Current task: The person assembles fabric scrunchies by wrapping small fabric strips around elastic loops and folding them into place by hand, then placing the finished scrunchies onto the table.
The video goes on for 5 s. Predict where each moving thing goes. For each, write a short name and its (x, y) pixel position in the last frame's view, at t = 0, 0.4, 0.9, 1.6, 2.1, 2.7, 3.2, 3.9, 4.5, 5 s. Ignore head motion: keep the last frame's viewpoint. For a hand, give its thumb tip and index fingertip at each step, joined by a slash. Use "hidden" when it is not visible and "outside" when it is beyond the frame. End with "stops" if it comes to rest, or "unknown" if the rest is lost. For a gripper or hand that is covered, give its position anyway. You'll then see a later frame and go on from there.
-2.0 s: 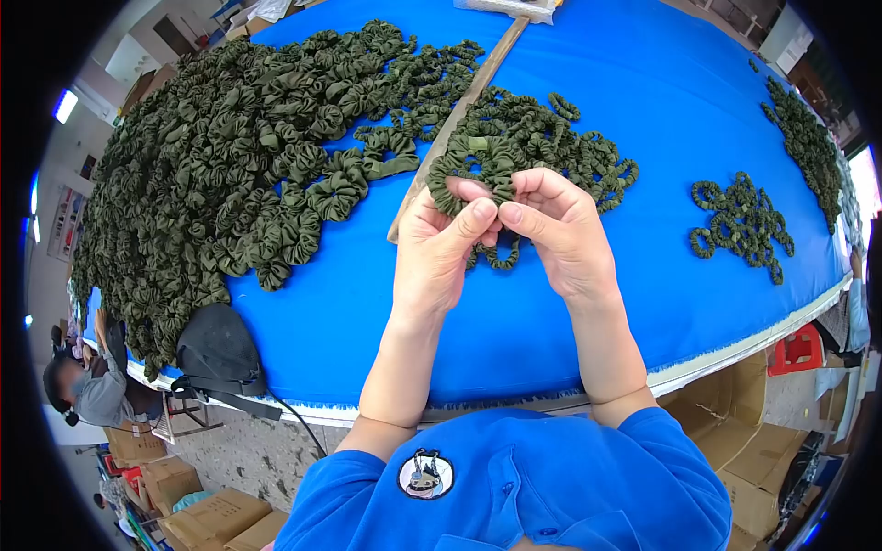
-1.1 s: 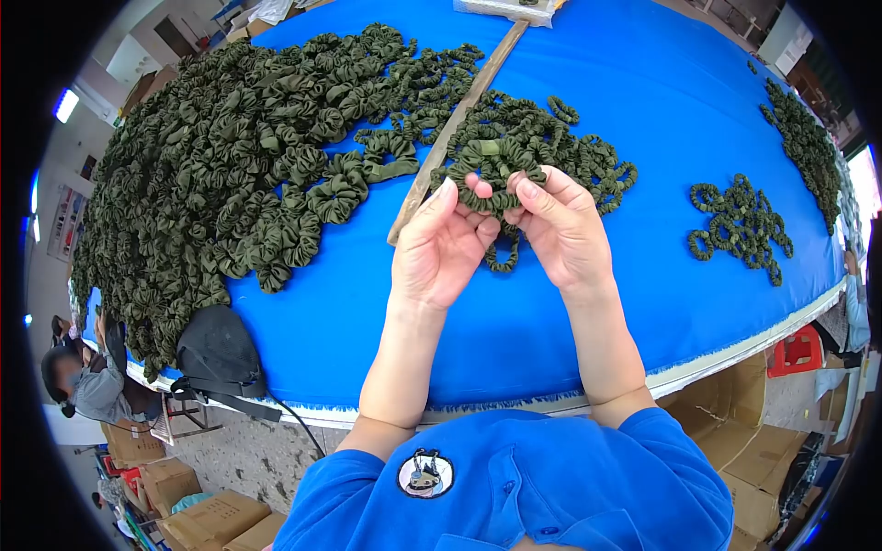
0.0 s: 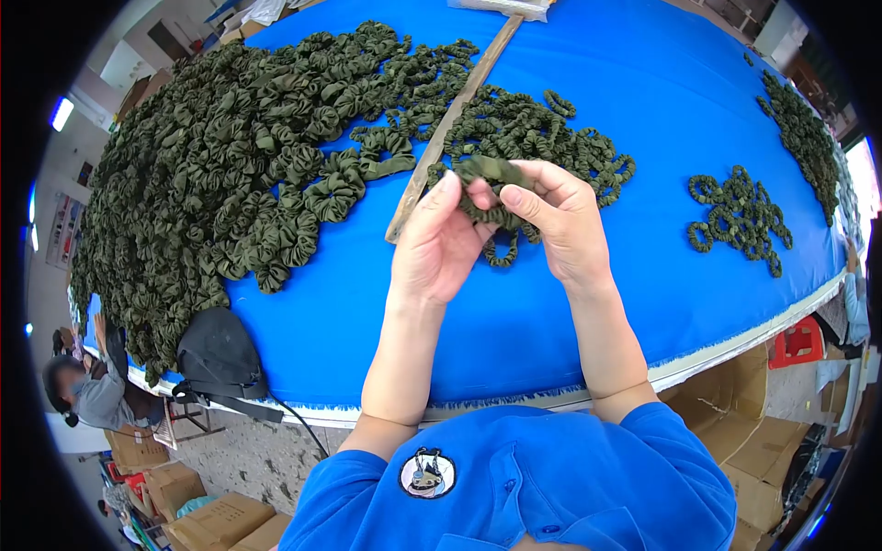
olive green fabric scrunchie: (493, 193) (555, 209) hidden hidden hidden hidden hidden hidden hidden hidden
olive green fabric scrunchie: hidden hidden hidden (548, 212) (477, 166) (495, 175) (496, 173) (479, 201) (483, 193) (485, 197)
left hand: (447, 180)/(472, 181) (407, 174)/(430, 152) (375, 174)/(395, 188) (356, 177)/(373, 190) (451, 192)/(452, 172) (451, 184)/(472, 170) (461, 189)/(474, 169) (462, 186)/(465, 158) (463, 193)/(456, 177) (463, 189)/(462, 180)
right hand: (506, 196)/(497, 172) (578, 215)/(575, 198) (668, 276)/(668, 269) (536, 231)/(538, 221) (498, 198)/(482, 177) (535, 168)/(526, 147) (535, 165)/(532, 146) (515, 178)/(498, 165) (527, 165)/(517, 156) (526, 166)/(515, 158)

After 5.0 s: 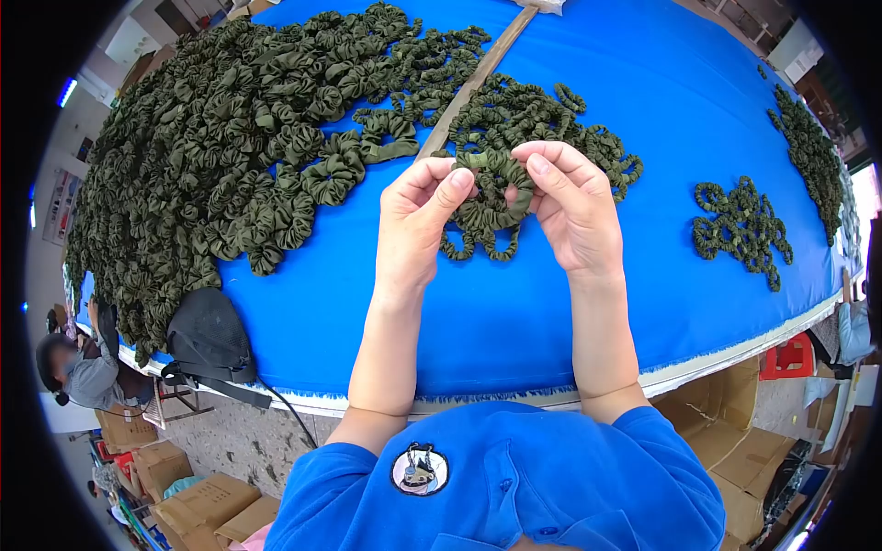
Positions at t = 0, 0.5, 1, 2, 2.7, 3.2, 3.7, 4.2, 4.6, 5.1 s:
olive green fabric scrunchie: (491, 189) (491, 189) (489, 187) (472, 200) (498, 217) (501, 217) (477, 205) (509, 219) (475, 215) (500, 220)
left hand: (468, 179)/(467, 169) (465, 177)/(466, 169) (462, 174)/(469, 165) (413, 184)/(414, 160) (476, 197)/(474, 196) (484, 203)/(484, 194) (435, 190)/(433, 172) (488, 213)/(486, 224) (424, 177)/(431, 210) (446, 192)/(449, 229)
right hand: (536, 159)/(525, 150) (536, 163)/(524, 151) (525, 176)/(520, 157) (491, 214)/(495, 216) (483, 227)/(489, 209) (505, 225)/(506, 211) (486, 221)/(489, 217) (501, 218)/(496, 212) (500, 234)/(493, 232) (496, 233)/(499, 229)

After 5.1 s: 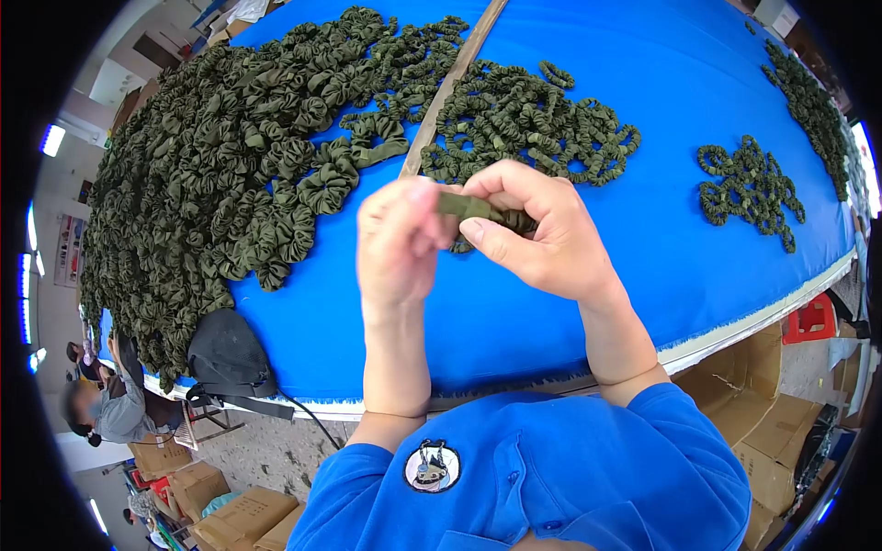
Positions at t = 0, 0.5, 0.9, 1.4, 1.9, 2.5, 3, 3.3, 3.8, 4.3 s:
olive green fabric scrunchie: (482, 211) (458, 207) (476, 203) (506, 220) (458, 222) (452, 224) (491, 222) (487, 223) (475, 218) (506, 226)
left hand: (423, 190)/(431, 227) (400, 176)/(406, 212) (433, 177)/(436, 208) (471, 210)/(468, 242) (382, 189)/(401, 230) (393, 197)/(402, 211) (437, 207)/(444, 241) (433, 200)/(436, 235) (424, 199)/(415, 238) (458, 193)/(465, 216)
right hand: (481, 225)/(483, 221) (476, 220)/(480, 220) (465, 214)/(470, 217) (481, 231)/(486, 232) (482, 238)/(488, 240) (484, 240)/(486, 239) (492, 237)/(494, 236) (495, 235)/(496, 236) (493, 236)/(496, 238) (494, 234)/(489, 227)

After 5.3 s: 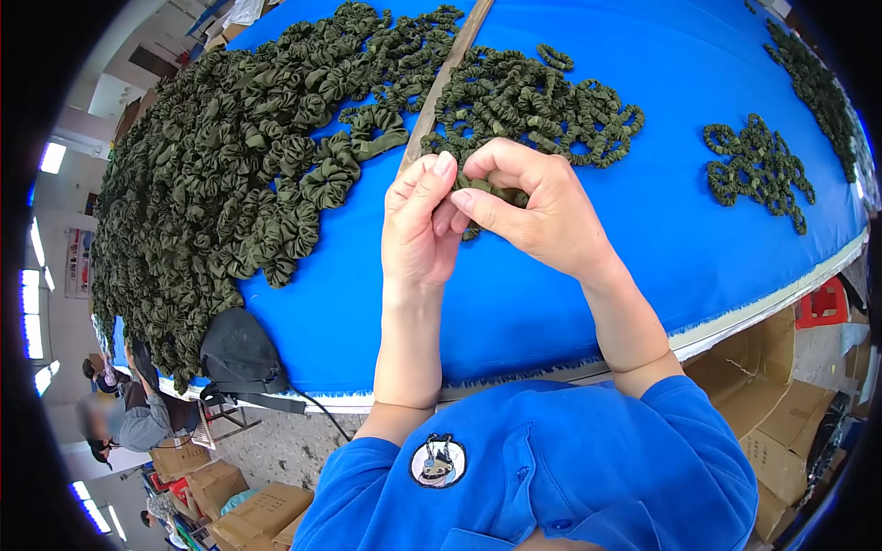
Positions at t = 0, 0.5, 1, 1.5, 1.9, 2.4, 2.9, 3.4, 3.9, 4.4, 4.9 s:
olive green fabric scrunchie: (492, 191) (499, 194) (488, 200) (470, 195) (460, 189) (455, 170) (474, 157) (481, 204) (460, 180) (477, 198) (465, 195)
left hand: (435, 162)/(436, 184) (452, 176)/(449, 200) (435, 176)/(433, 206) (426, 172)/(421, 200) (425, 165)/(418, 198) (395, 149)/(425, 169) (413, 150)/(437, 132) (462, 170)/(490, 188) (394, 152)/(410, 183) (432, 155)/(455, 161) (402, 157)/(414, 137)
right hand: (474, 209)/(469, 191) (489, 210)/(491, 209) (485, 216)/(481, 213) (479, 204)/(476, 208) (484, 192)/(471, 203) (504, 148)/(486, 140) (507, 148)/(502, 134) (494, 199)/(487, 179) (486, 185)/(480, 177) (491, 185)/(481, 160) (489, 190)/(491, 178)

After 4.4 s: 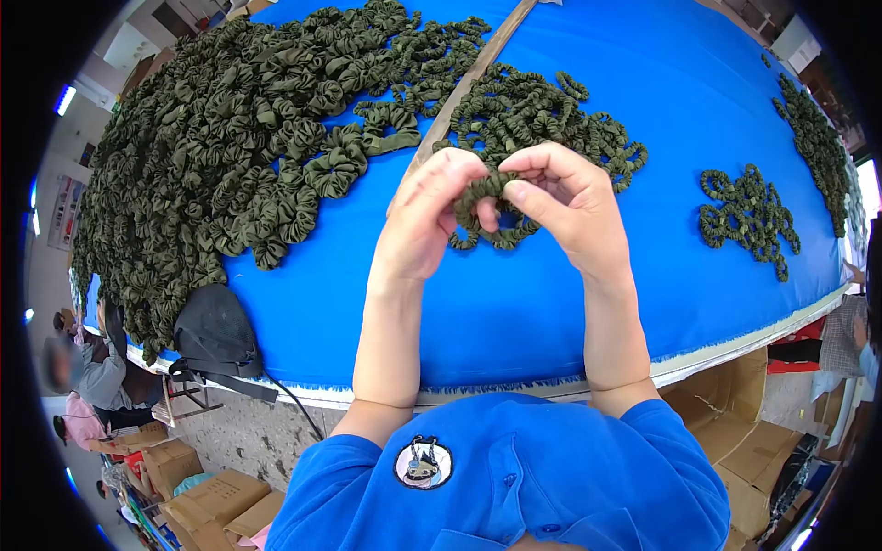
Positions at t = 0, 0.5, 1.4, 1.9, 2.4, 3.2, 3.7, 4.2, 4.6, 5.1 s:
olive green fabric scrunchie: (496, 208) (486, 204) (493, 205) (467, 191) (494, 201) (471, 194) (490, 197) (480, 191) (494, 186) (696, 232)
left hand: (460, 161)/(480, 170) (429, 157)/(445, 140) (472, 170)/(489, 165) (411, 157)/(429, 130) (462, 164)/(478, 148) (438, 150)/(448, 138) (454, 153)/(464, 142) (433, 147)/(457, 135) (440, 154)/(471, 145) (356, 148)/(375, 124)
right hand: (512, 198)/(506, 173) (510, 202)/(514, 192) (499, 203)/(493, 179) (507, 185)/(504, 175) (514, 192)/(515, 178) (527, 159)/(512, 159) (505, 187)/(505, 182) (509, 175)/(513, 177) (519, 177)/(514, 176) (712, 227)/(711, 228)

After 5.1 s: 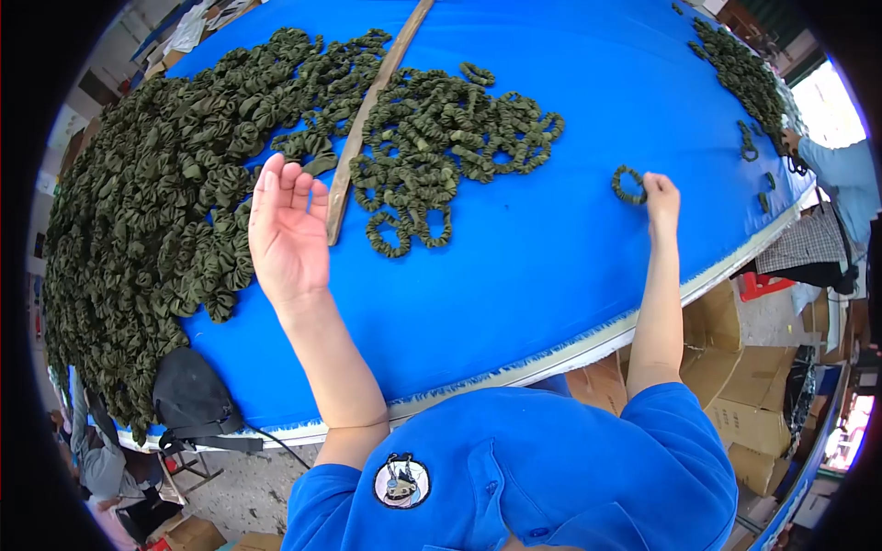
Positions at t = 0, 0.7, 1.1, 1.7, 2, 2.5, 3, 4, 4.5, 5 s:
olive green fabric scrunchie: hidden (541, 141) (390, 142) (382, 142) (397, 174) (405, 185) (376, 183) (357, 202) (409, 190) (387, 204)
left hand: (267, 185)/(280, 158) (308, 172)/(318, 149) (355, 180)/(362, 154) (349, 174)/(357, 161) (362, 179)/(368, 168) (380, 179)/(384, 175) (319, 182)/(332, 180) (287, 183)/(300, 204) (356, 177)/(378, 188) (329, 181)/(345, 194)
right hand: (645, 176)/(644, 178) (550, 141)/(547, 139) (451, 133)/(433, 131) (437, 131)/(428, 118) (402, 167)/(398, 139) (392, 199)/(392, 174) (397, 194)/(395, 186) (385, 223)/(388, 214) (392, 210)/(396, 191) (375, 227)/(378, 210)

